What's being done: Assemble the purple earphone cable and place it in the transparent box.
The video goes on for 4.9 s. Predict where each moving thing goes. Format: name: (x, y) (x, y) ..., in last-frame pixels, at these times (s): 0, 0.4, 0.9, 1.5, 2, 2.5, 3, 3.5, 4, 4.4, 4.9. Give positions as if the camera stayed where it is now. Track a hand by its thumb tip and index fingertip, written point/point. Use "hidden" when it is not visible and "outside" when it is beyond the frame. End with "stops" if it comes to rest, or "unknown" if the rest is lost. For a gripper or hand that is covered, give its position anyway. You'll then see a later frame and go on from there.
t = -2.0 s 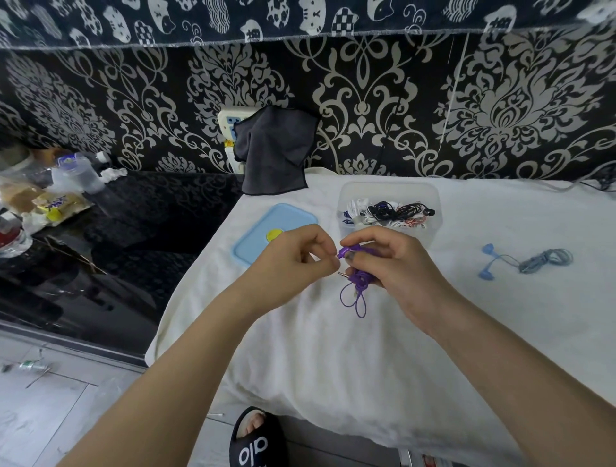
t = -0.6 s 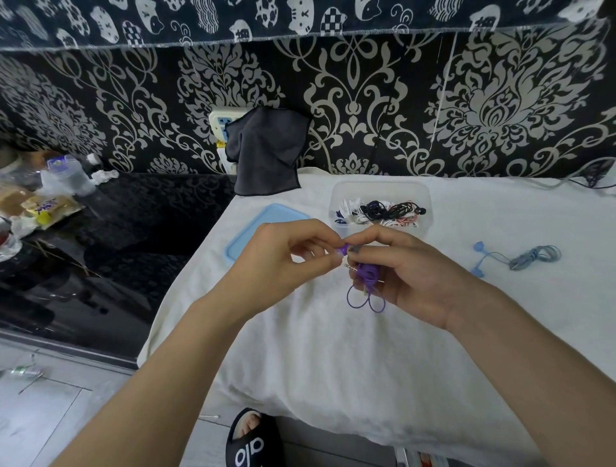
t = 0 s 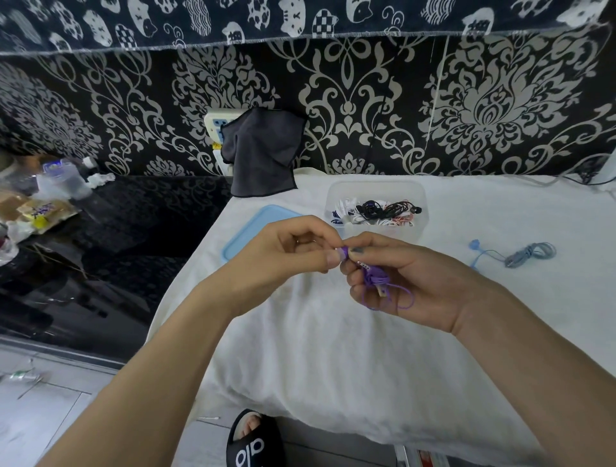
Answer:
purple earphones: (375, 276) (375, 266) (374, 259) (369, 259) (365, 260) (366, 258) (375, 257) (375, 256) (378, 261) stops
left hand: (344, 261)/(340, 253) (336, 246)/(341, 240) (336, 240)/(334, 234) (338, 234)/(334, 232) (335, 232)/(335, 232) (336, 227)/(337, 229) (337, 225)/(342, 221) (340, 232)/(336, 230) (338, 226)/(342, 226) (343, 233)/(341, 229) (339, 237)/(339, 231)
right hand: (348, 257)/(338, 251) (349, 245)/(334, 238) (347, 238)/(333, 231) (347, 236)/(341, 229) (346, 233)/(342, 229) (347, 226)/(345, 226) (348, 228)/(339, 223) (345, 228)/(336, 223) (348, 231)/(337, 226) (348, 229)/(341, 227) (341, 228)/(328, 229)

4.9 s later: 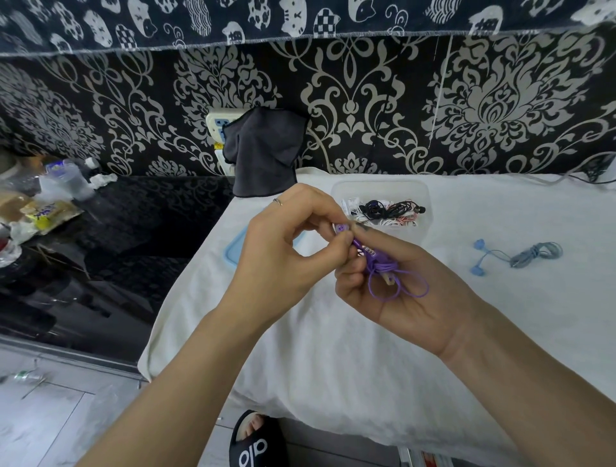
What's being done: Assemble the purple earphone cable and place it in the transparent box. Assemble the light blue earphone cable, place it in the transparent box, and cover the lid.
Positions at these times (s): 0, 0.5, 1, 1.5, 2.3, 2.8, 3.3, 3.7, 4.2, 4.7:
purple earphones: (380, 264) (385, 259) (379, 240) (393, 195) (407, 205) stops
light blue earphones: (521, 256) (521, 256) (521, 256) (521, 256) (496, 262) (454, 293) (366, 312) (341, 296) (332, 293) (327, 301)
left hand: (343, 238)/(343, 232) (355, 234)/(353, 222) (354, 217)/(360, 212) (355, 204)/(366, 203) (399, 266)/(402, 251) (370, 277)/(367, 266) (327, 266)/(331, 273) (319, 257)/(320, 254) (314, 248)/(315, 248) (278, 304)/(278, 293)
right hand: (345, 228)/(332, 229) (354, 223)/(345, 222) (364, 215)/(355, 208) (389, 177)/(384, 171) (497, 266)/(480, 250) (435, 259)/(425, 253) (347, 266)/(341, 263) (330, 252)/(324, 257) (325, 247)/(321, 250) (327, 260)/(305, 253)

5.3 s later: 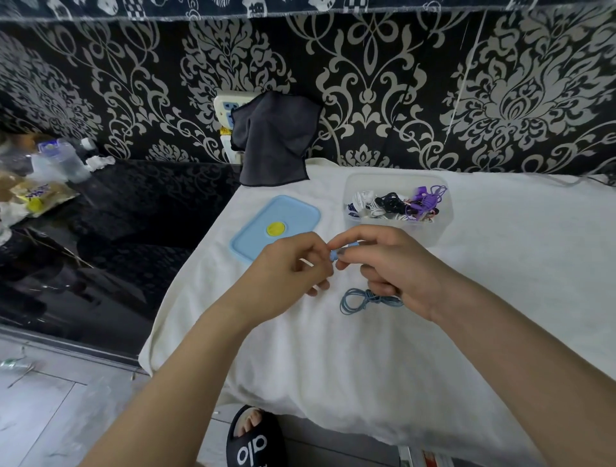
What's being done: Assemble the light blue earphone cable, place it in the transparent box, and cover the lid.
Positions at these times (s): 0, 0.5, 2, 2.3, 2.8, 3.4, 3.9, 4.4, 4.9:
light blue earphones: (366, 297) (372, 288) (385, 285) (392, 284) (398, 288) (382, 287) (382, 283) (376, 284) (373, 280)
left hand: (326, 265)/(328, 268) (333, 265)/(335, 259) (347, 252)/(348, 240) (349, 252)/(349, 244) (355, 251)/(351, 245) (345, 238)/(336, 230) (349, 236)/(350, 225) (344, 230)/(348, 226) (346, 227)/(349, 219)
right hand: (340, 257)/(329, 249) (348, 247)/(342, 243) (355, 245)/(352, 242) (359, 244)/(357, 241) (368, 247)/(360, 246) (352, 241)/(350, 240) (356, 234)/(354, 237) (353, 231)/(347, 233) (355, 226)/(358, 230)

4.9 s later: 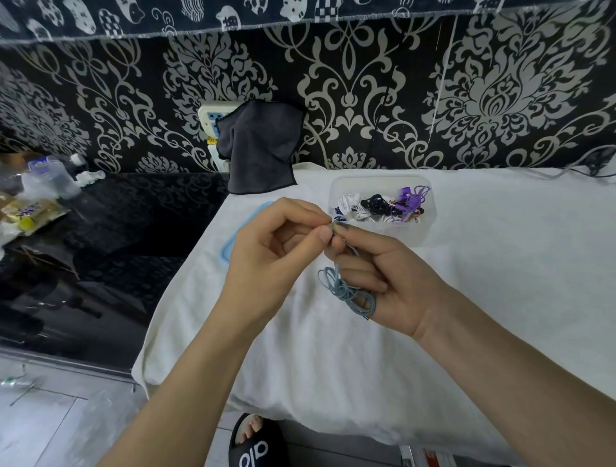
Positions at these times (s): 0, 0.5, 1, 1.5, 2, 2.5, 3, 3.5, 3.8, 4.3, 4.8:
light blue earphones: (345, 288) (354, 288) (349, 289) (343, 285) (354, 290) (355, 295) (345, 296) (345, 292) (348, 287) stops
left hand: (324, 234)/(326, 226) (332, 238)/(329, 226) (334, 241)/(328, 224) (314, 242)/(312, 233) (314, 285)/(311, 267) (286, 294)/(289, 293) (313, 277)/(313, 272) (314, 271)/(319, 265) (316, 259)/(323, 251) (321, 256)/(323, 245) (324, 256)/(323, 242)
right hand: (333, 232)/(335, 237) (337, 236)/(301, 222) (331, 232)/(303, 221) (330, 233)/(313, 238) (337, 253)/(329, 253) (336, 259)/(330, 259) (331, 259)/(326, 258) (326, 255)/(324, 254) (333, 247)/(328, 248) (329, 246)/(330, 247) (334, 247)/(333, 249)

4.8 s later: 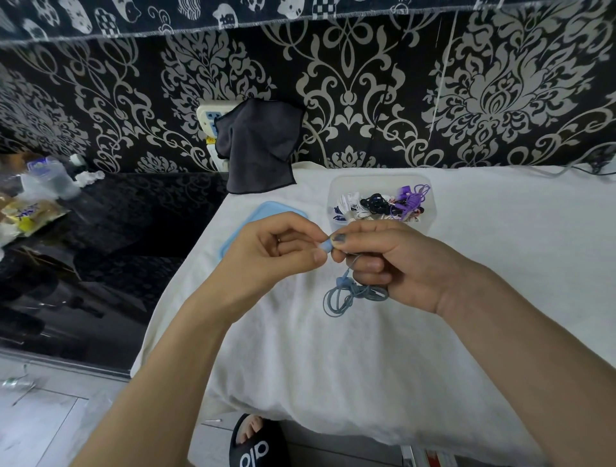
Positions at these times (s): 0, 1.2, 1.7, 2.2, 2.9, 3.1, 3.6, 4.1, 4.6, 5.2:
light blue earphones: (349, 288) (332, 280) (333, 284) (331, 285) (352, 287) (353, 286) (354, 287) (355, 286) (364, 285) (362, 285)
left hand: (322, 257)/(321, 242) (311, 232)/(313, 230) (317, 237)/(318, 227) (318, 236)/(318, 226) (337, 241)/(330, 233) (336, 235)/(332, 231) (336, 228)/(336, 225) (336, 232)/(337, 234) (342, 238)/(351, 226) (342, 230)/(344, 228)
right hand: (333, 247)/(332, 249) (328, 234)/(322, 234) (328, 236)/(328, 235) (325, 236)/(321, 235) (344, 238)/(336, 239) (346, 236)/(341, 237) (348, 236)/(339, 235) (348, 239)/(334, 235) (356, 235)/(344, 231) (352, 234)/(344, 231)

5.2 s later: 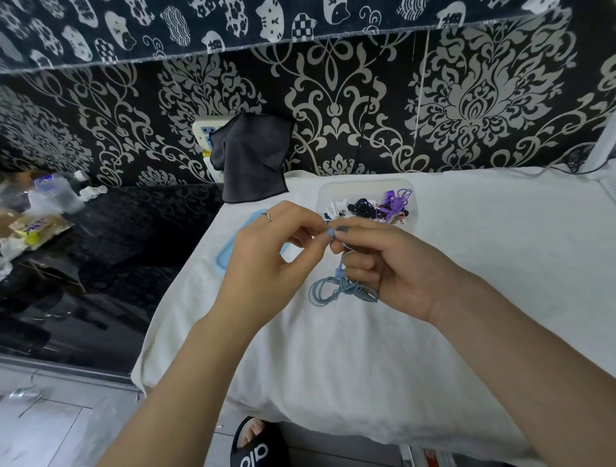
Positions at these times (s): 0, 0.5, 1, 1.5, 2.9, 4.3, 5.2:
light blue earphones: (342, 283) (345, 273) (343, 256) (346, 192) hidden hidden hidden
blue lid with yellow dot: (238, 241) (238, 241) (238, 241) (238, 241) (261, 249) (338, 186) (369, 192)
left hand: (322, 233)/(323, 231) (325, 238)/(339, 245) (349, 255)/(342, 251) (347, 198)/(347, 189) (279, 262)/(268, 255) (332, 234)/(325, 175) (331, 210)/(326, 193)
right hand: (332, 237)/(323, 234) (343, 227)/(336, 225) (350, 236)/(337, 220) (375, 192)/(348, 178) (330, 240)/(310, 228) (393, 167)/(382, 162) (393, 205)/(408, 215)

